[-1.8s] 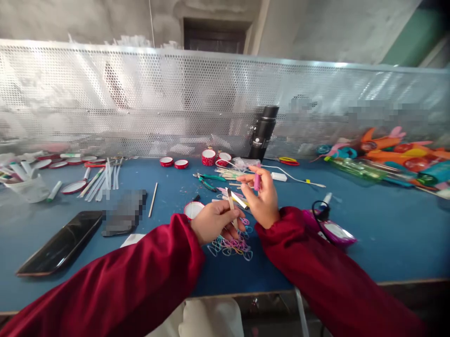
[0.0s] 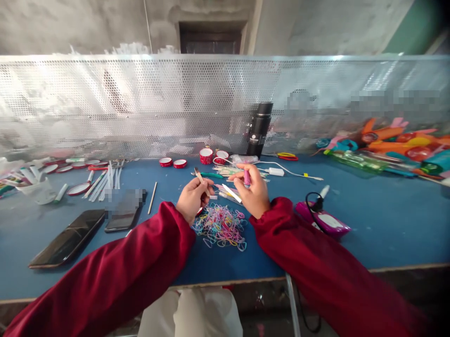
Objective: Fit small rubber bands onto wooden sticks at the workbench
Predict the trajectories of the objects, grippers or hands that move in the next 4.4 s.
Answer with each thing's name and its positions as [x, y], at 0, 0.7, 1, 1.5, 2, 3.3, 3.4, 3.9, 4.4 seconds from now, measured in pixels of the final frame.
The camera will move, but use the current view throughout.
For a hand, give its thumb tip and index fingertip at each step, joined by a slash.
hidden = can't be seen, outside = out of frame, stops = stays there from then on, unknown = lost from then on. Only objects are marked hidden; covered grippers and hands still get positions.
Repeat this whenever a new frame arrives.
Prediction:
flat wooden stick: [201, 181] [200, 181] [201, 181] [203, 184] [198, 180] [197, 177] [197, 177] [197, 178] [189, 177]
pink marker: [247, 176] [245, 179] [242, 180] [242, 181] [233, 177] [215, 199] [214, 199] [214, 191] [224, 174]
left hand: [209, 181]/[212, 184] [207, 179]/[211, 183] [208, 180]/[213, 185] [209, 182]/[213, 185] [205, 180]/[210, 183] [205, 179]/[209, 182] [205, 179]/[209, 182] [204, 178]/[208, 181] [198, 180]/[198, 179]
right hand: [236, 178]/[237, 168] [234, 179]/[235, 168] [231, 182]/[232, 169] [230, 182]/[232, 168] [224, 188]/[224, 172] [218, 207]/[221, 207] [218, 207]/[221, 207] [220, 198]/[219, 192] [225, 181]/[225, 178]

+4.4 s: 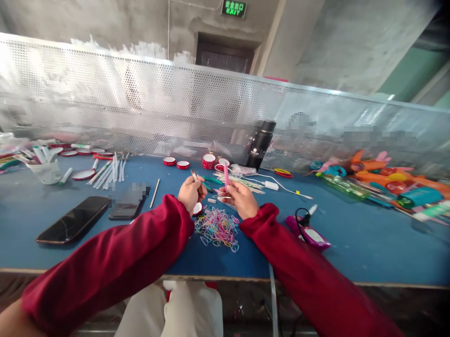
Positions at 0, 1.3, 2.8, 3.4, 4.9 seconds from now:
pink marker: [226, 180] [238, 181] [245, 172] [246, 192] [259, 199]
left hand: [202, 181]/[203, 180] [218, 183]/[212, 185] [212, 178]/[208, 181] [210, 178]/[207, 180] [209, 178]/[209, 180]
right hand: [227, 186]/[226, 183] [216, 186]/[215, 190] [230, 182]/[228, 182] [236, 192]/[239, 195] [242, 193]/[245, 195]

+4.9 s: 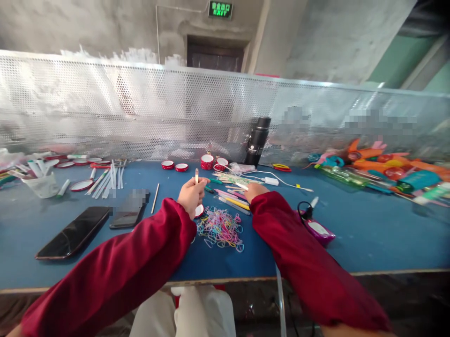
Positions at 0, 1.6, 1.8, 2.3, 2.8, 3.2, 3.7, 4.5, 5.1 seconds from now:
white marker: [234, 200] [234, 200] [234, 200] [234, 200] [234, 200] [234, 200] [234, 200] [232, 198] [227, 186]
white marker with green label: [241, 185] [213, 184] [214, 184] [215, 187] [217, 188] [244, 186] hidden hidden hidden
right hand: [243, 192]/[246, 193] [220, 187]/[215, 191] [220, 187]/[215, 192] [220, 188]/[213, 195] [218, 189]/[212, 193] [251, 191]/[254, 193] [236, 196]/[237, 198] [236, 196]/[240, 200] [226, 189]/[227, 189]

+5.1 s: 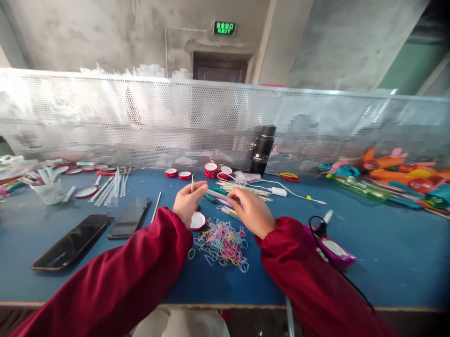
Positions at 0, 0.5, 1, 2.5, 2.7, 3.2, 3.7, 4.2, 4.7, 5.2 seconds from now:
flat wooden stick: [193, 184] [202, 190] [205, 190] [205, 192] [206, 193] [211, 196] [199, 189] [218, 201] [226, 201] [224, 209]
white marker: [226, 198] [238, 197] [244, 200] [273, 192] [270, 195] [272, 210] [245, 202] [248, 203] [253, 198] [250, 200]
small white marker cap: hidden [216, 196] [217, 199] [222, 195] [226, 200] [231, 203] [225, 210] hidden hidden hidden
left hand: [208, 185]/[206, 184] [216, 190]/[212, 200] [215, 190]/[218, 199] [222, 195]/[221, 198] [228, 200]/[225, 201] [228, 203]/[230, 207] [212, 194]/[210, 197] [222, 199]/[226, 200] [234, 208]/[232, 220] [234, 213]/[233, 229]
right hand: [228, 199]/[229, 200] [243, 191]/[232, 193] [249, 188]/[236, 196] [279, 177]/[259, 183] [261, 184]/[252, 185] [254, 195]/[247, 187] [230, 202]/[231, 196] [228, 197]/[233, 189] [226, 198]/[236, 190] [225, 202]/[231, 194]

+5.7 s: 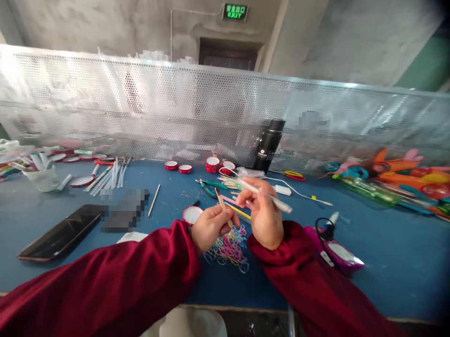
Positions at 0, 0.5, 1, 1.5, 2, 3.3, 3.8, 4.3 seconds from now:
white marker: [266, 196] [258, 216] [256, 212] [257, 215] [255, 221] [250, 220] stops
right hand: [260, 189]/[245, 183] [239, 206]/[243, 205] [237, 203]/[241, 198] [234, 209]/[237, 203] [232, 211]/[236, 210] [231, 208]/[234, 208] stops

